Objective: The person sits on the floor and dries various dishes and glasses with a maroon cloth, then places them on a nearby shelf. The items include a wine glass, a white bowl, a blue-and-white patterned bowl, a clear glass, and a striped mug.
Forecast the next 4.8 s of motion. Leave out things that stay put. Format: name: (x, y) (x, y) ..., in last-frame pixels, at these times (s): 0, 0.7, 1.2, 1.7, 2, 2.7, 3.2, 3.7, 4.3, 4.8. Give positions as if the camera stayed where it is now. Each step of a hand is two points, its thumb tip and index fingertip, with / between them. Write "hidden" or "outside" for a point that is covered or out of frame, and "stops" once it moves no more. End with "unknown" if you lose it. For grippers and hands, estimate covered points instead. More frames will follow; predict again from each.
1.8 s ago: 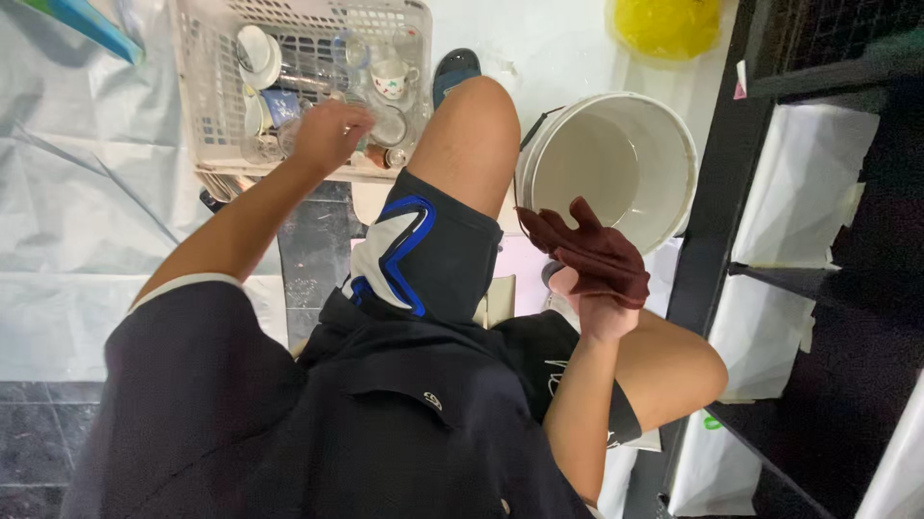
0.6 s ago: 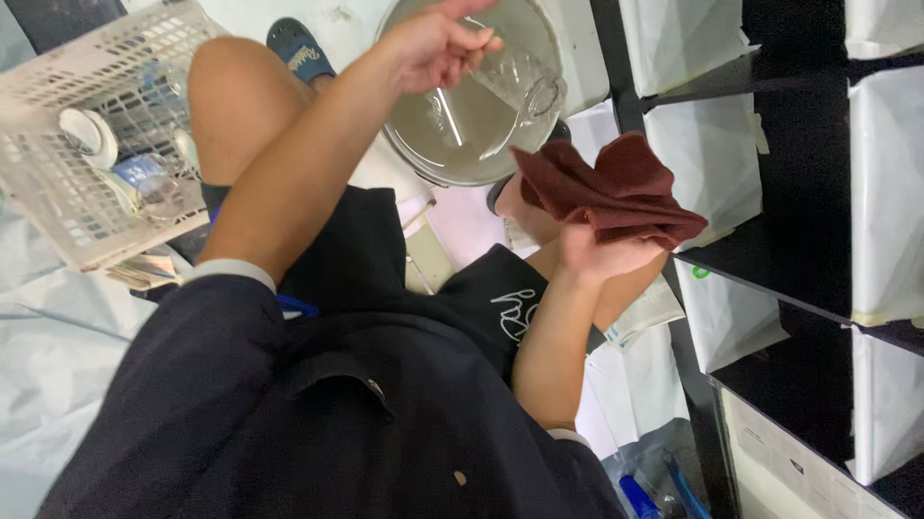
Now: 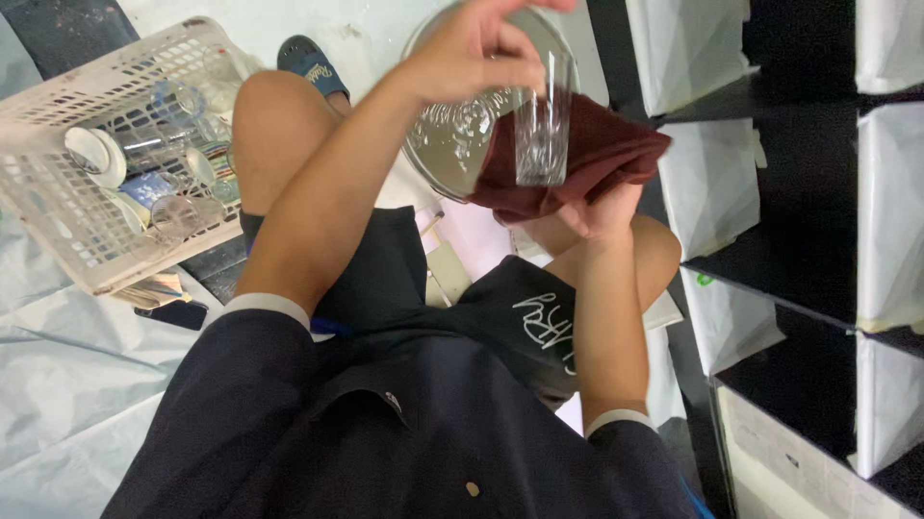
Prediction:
maroon cloth: (577, 159) (510, 149) (511, 143) (503, 179) (516, 169) (535, 110) (503, 140) (480, 152) (588, 100) (602, 127)
small clear faceted glass: (541, 123) (516, 115) (520, 90) (543, 137) (526, 105) (502, 87) (488, 110) (476, 124) (500, 85) (490, 72)
left hand: (536, 72)/(552, 46) (532, 132)/(546, 97) (538, 129)/(544, 86) (544, 142)/(574, 115) (537, 102)/(542, 70) (515, 105)/(543, 52) (482, 118)/(530, 85) (467, 152)/(476, 129) (519, 111)/(523, 68) (481, 11)/(519, 43)
right hand: (628, 146)/(601, 116) (496, 157)/(497, 113) (482, 157)/(492, 113) (517, 129)/(491, 108) (555, 117)/(516, 104) (538, 127)/(561, 90) (517, 131)/(503, 114) (482, 152)/(476, 145) (635, 102)/(608, 81) (565, 123)/(576, 78)

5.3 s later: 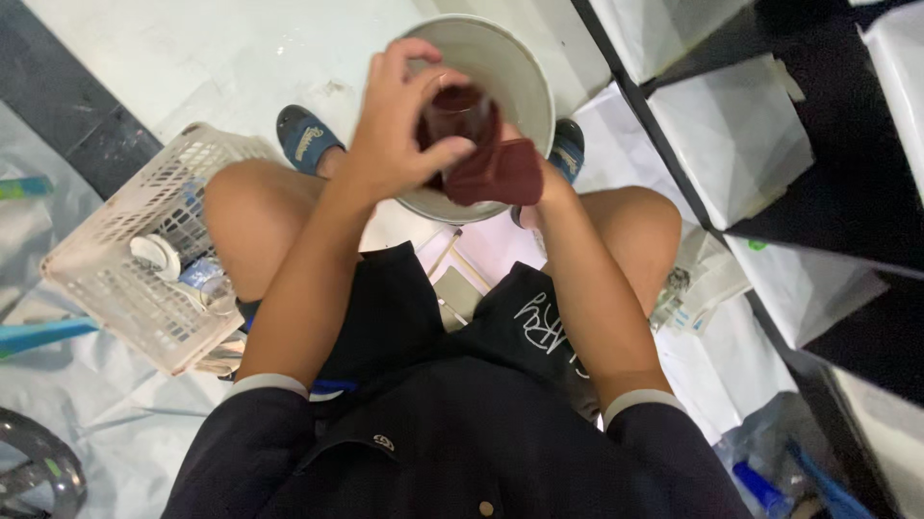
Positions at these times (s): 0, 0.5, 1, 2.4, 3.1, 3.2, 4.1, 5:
maroon cloth: (488, 161) (471, 170) (463, 144) (493, 197) (481, 179) (477, 193) (489, 166) (511, 100)
small clear faceted glass: (456, 118) (445, 127) (422, 131) (459, 159) (461, 144) (459, 153) (472, 115) (453, 115)
left hand: (471, 149)/(458, 74) (461, 121)/(449, 105) (405, 77)/(423, 110) (469, 154)/(471, 132) (473, 127)/(463, 124) (474, 151)/(470, 134) (476, 138)/(483, 105) (490, 151)/(470, 81)
right hand: (459, 153)/(448, 113) (435, 179)/(442, 146) (446, 158)/(461, 117) (461, 209)/(453, 174) (457, 197)/(470, 163) (460, 212)/(465, 173) (517, 135)/(503, 129) (515, 141)/(509, 110)

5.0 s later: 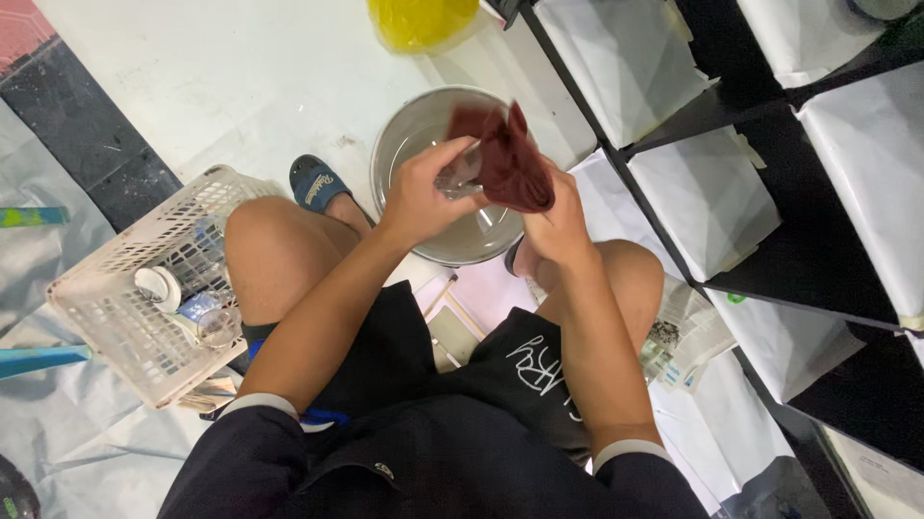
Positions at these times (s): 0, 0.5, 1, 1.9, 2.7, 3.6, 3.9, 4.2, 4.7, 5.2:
maroon cloth: (510, 159) (501, 204) (493, 177) (583, 163) (622, 196) (626, 176) (563, 159) (538, 184) (491, 246) (512, 234)
small clear faceted glass: (459, 170) (455, 192) (439, 215) (435, 170) outside outside outside outside hidden hidden
left hand: (491, 201)/(474, 143) (461, 219)/(472, 164) (460, 213)/(464, 221) (465, 198)/(463, 153) outside (805, 4)/outside (616, 177)/(631, 144) (542, 180)/(552, 164) (578, 232)/(575, 227) (545, 195)/(533, 180)
right hand: (513, 193)/(508, 167) (521, 175)/(500, 171) (494, 215)/(481, 194) (643, 134)/(597, 114) (706, 192)/(662, 164) (686, 171)/(640, 130) (597, 157)/(565, 124) (576, 190)/(547, 164) (499, 200)/(497, 178) (501, 214)/(496, 177)

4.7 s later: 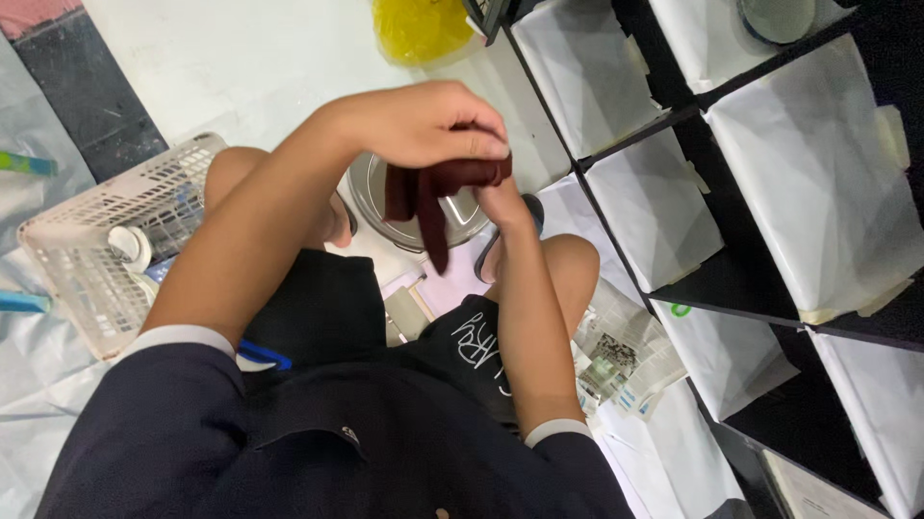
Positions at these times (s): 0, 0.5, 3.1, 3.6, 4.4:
maroon cloth: (437, 190) (458, 182) (514, 168) (610, 170) (481, 161)
tall clear curved glass: (170, 231) (170, 231) hidden (401, 107) (406, 135)
left hand: (498, 147)/(501, 153) (477, 119)/(471, 113) unknown
right hand: (456, 167)/(456, 148) (454, 174)/(455, 145) (512, 183)/(521, 162) (607, 168)/(609, 134) (443, 198)/(452, 144)

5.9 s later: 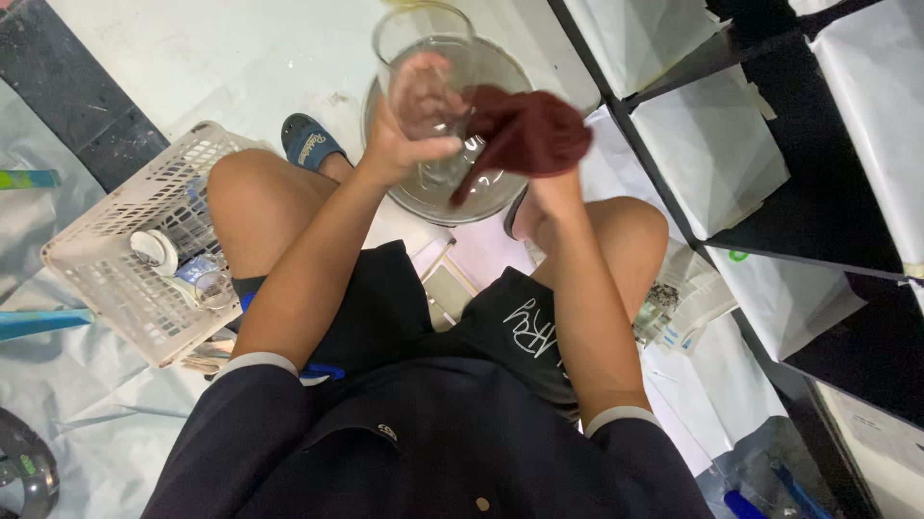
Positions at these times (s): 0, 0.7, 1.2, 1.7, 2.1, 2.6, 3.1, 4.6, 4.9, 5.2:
maroon cloth: (527, 134) (500, 193) (501, 183) (509, 160) (476, 209) (477, 201) (495, 164) (476, 208) (478, 185) (499, 176)
tall clear curved glass: (430, 94) (427, 134) (422, 168) (430, 136) (415, 173) (423, 142) (425, 123) (443, 137) (435, 118) (458, 124)
left hand: (455, 149)/(447, 73) (441, 141)/(478, 125) (430, 204)/(461, 137) (448, 167)/(483, 116) (434, 209)/(460, 159) (434, 157)/(473, 142) (445, 143)/(473, 114) (456, 161)/(444, 78) (461, 134)/(428, 66) (486, 161)/(437, 64)
right hand: (495, 160)/(502, 112) (495, 193)/(486, 164) (501, 203)/(490, 175) (513, 157)/(502, 143) (468, 225)/(460, 198) (468, 215)/(461, 198) (504, 160)/(491, 143) (455, 204)/(453, 166) (440, 189)/(453, 150) (463, 190)/(490, 135)

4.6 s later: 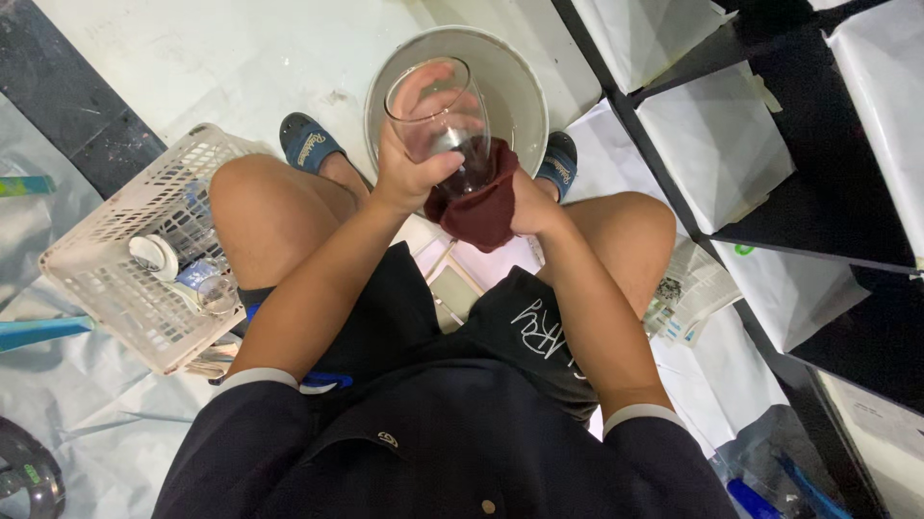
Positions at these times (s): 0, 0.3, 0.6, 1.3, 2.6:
maroon cloth: (479, 202) (480, 178) (502, 169) (506, 196) (513, 177)
tall clear curved glass: (443, 130) (435, 110) (458, 116) (432, 152) (426, 136)
left hand: (457, 155)/(443, 69) (462, 127)/(427, 57) (488, 154)/(435, 54) (462, 195)/(504, 152) (467, 170)/(491, 123)
right hand: (457, 198)/(455, 160) (442, 183)/(455, 143) (465, 184)/(492, 127) (487, 225)/(471, 189) (503, 156)/(499, 138)

